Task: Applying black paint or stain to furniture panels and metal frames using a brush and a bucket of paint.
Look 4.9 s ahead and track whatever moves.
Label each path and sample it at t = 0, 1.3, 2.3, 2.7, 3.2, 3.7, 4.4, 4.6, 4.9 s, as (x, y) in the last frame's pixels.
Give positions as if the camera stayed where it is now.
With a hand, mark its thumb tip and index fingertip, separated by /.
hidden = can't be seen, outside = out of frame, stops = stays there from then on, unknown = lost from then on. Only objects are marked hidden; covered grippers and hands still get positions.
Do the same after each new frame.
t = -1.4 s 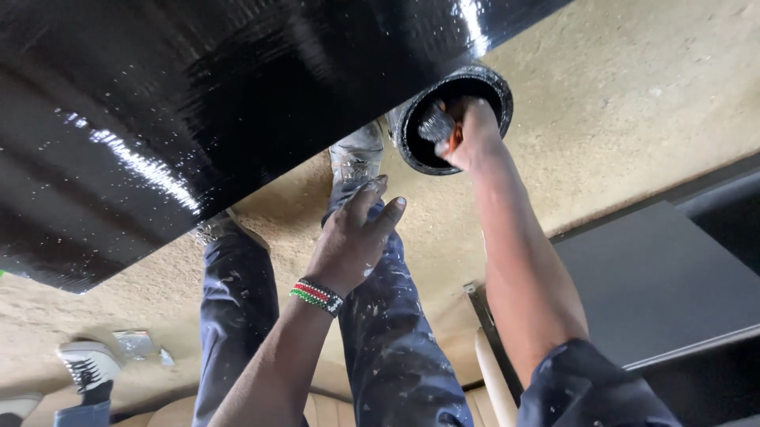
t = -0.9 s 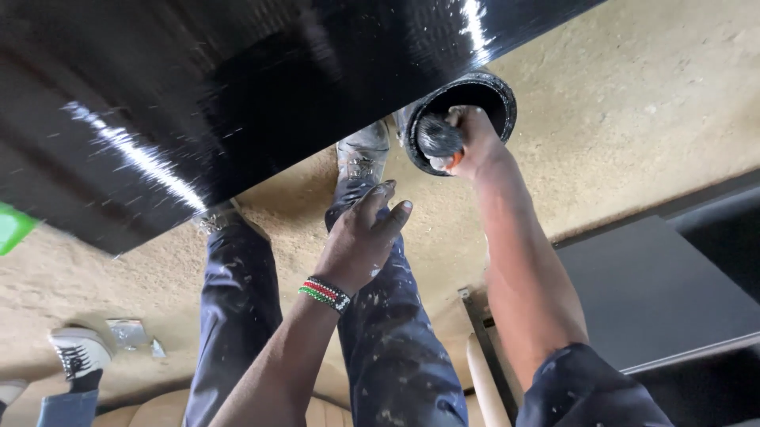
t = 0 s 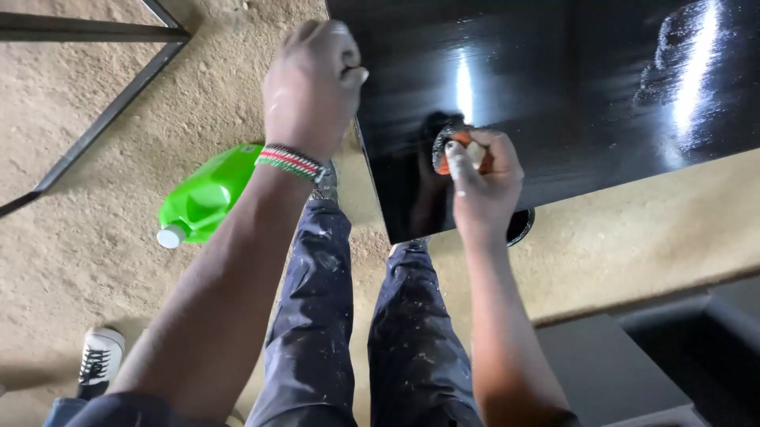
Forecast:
paint-soaked orange cloth pad: (455, 149) (464, 137) (518, 93) (545, 72) (329, 161) (494, 248) (456, 208) (466, 207) (461, 224)
left hand: (360, 74)/(347, 62) (377, 72)/(364, 29) (408, 59)/(361, 54) (414, 40)/(360, 55) (434, 53)/(360, 43) (516, 264)/(509, 244) (473, 257)/(454, 242) stops
right hand: (453, 146)/(459, 142) (473, 140)/(473, 127) (315, 137)/(326, 123) (574, 59)/(565, 50) (327, 167)/(334, 162) (502, 249)/(505, 246) (451, 208)/(456, 204) (473, 209)/(475, 204) (471, 219)/(467, 215)

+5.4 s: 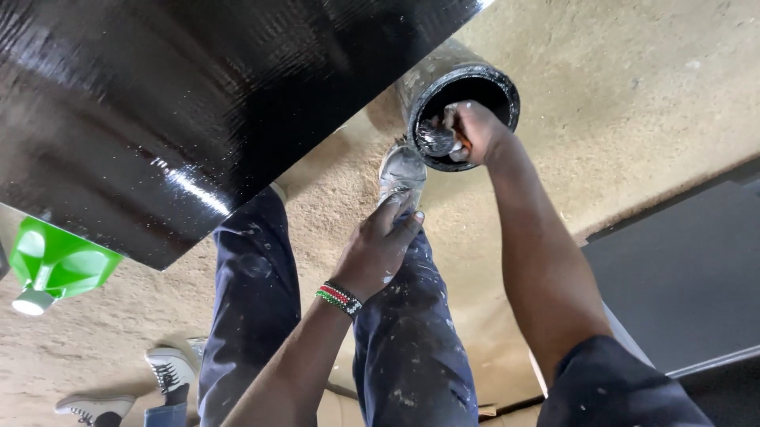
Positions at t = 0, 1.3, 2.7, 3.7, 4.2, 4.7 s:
paint-soaked orange cloth pad: (442, 139) outside outside hidden outside outside
left hand: (423, 211)/(412, 192) outside unknown
right hand: (444, 121)/(442, 123) outside outside unknown

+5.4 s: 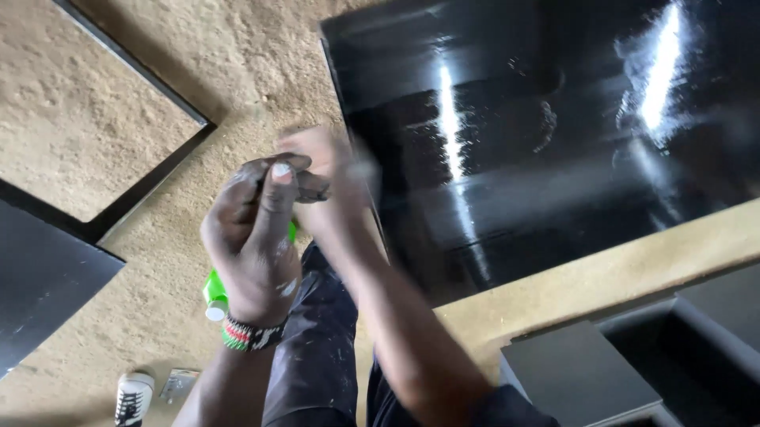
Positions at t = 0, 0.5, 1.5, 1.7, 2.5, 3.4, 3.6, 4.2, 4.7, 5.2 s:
paint-soaked orange cloth pad: (402, 255) (443, 314) (458, 237) (449, 241) (464, 236) (461, 259) (470, 264) (477, 264) (500, 281) (509, 140)
left hand: (279, 169)/(308, 164) (447, 295)/(443, 330) (488, 291)/(474, 274) (487, 289)/(467, 275) (482, 290)/(465, 277) (481, 286)/(464, 275) (479, 286)/(462, 275) (477, 291)/(467, 283) (491, 329)/(491, 331) (402, 231)/(423, 244)
right hand: (275, 158)/(299, 178) (446, 309)/(448, 313) (458, 238)/(461, 231) (459, 242)/(460, 240) (463, 239)/(467, 232) (468, 255)/(467, 255) (474, 255)/(472, 254) (481, 256)/(481, 257) (500, 273)/(496, 276) (525, 136)/(525, 120)

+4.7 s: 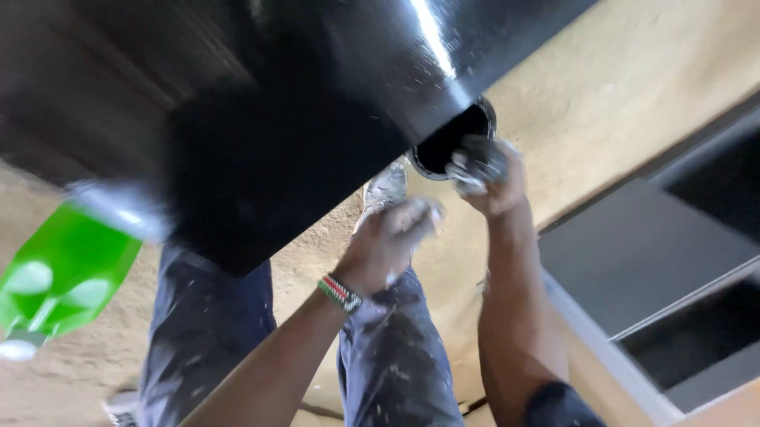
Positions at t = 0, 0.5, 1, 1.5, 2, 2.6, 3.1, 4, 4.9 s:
paint-soaked orange cloth pad: (477, 163) outside hidden hidden hidden outside hidden hidden hidden
right hand: (472, 150)/(471, 157) outside unknown

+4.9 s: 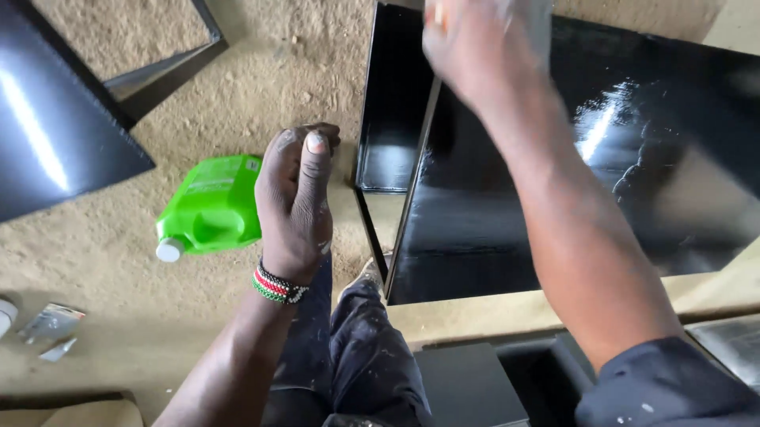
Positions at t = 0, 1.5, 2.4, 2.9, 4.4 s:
paint-soaked orange cloth pad: hidden (440, 334) (458, 307) (473, 293) (360, 331)
black paint can: hidden (449, 276) (449, 276) (449, 276) (284, 340)
left hand: (315, 142)/(337, 138) (431, 348)/(429, 343) (425, 319)/(428, 313) (396, 258)/(390, 252) (315, 325)/(301, 316)

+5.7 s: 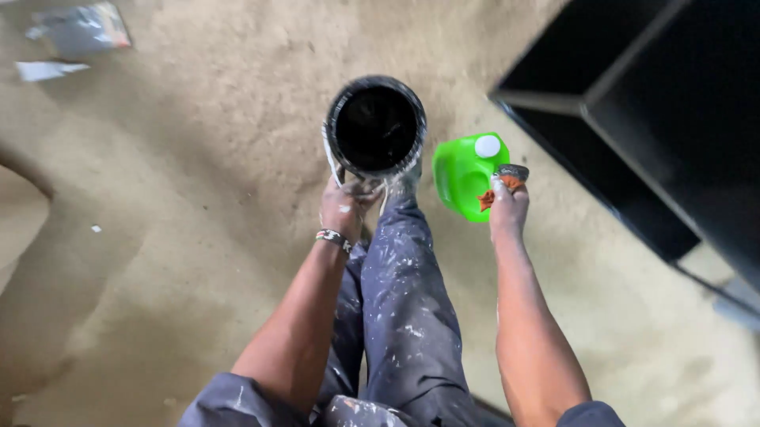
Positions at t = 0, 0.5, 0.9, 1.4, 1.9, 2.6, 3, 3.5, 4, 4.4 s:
paint-soaked orange cloth pad: (508, 183) (522, 255) (527, 248) (517, 250) (508, 249) (510, 248) (516, 251) (499, 223) (488, 205) (486, 203)
black paint can: (375, 127) (451, 170) (444, 180) (441, 171) stops
green plastic jug: (468, 177) (487, 240) (495, 230) (488, 215) (487, 218) (491, 225) (492, 230) (482, 235) (479, 239) (480, 245)
white screw cap: (487, 146) (513, 227) (505, 232) (505, 234) (504, 235) (486, 233) (475, 256) (445, 225) (435, 214) (437, 214)
left hand: (362, 186)/(349, 165) (429, 225)/(425, 202) (436, 210)/(423, 199) (500, 239)/(507, 236) (495, 223)/(478, 237) (487, 227)/(475, 227) (472, 248)/(468, 258) (446, 220)/(445, 215) (450, 213)/(433, 207) (455, 217)/(437, 212)
right hand: (495, 176)/(497, 182) (506, 247)/(509, 248) (510, 248)/(515, 245) (505, 256)/(508, 251) (498, 255)/(501, 251) (501, 253)/(506, 249) (506, 253)/(510, 246) (499, 236)/(493, 235) (489, 222)/(488, 223) (485, 218)/(486, 221)

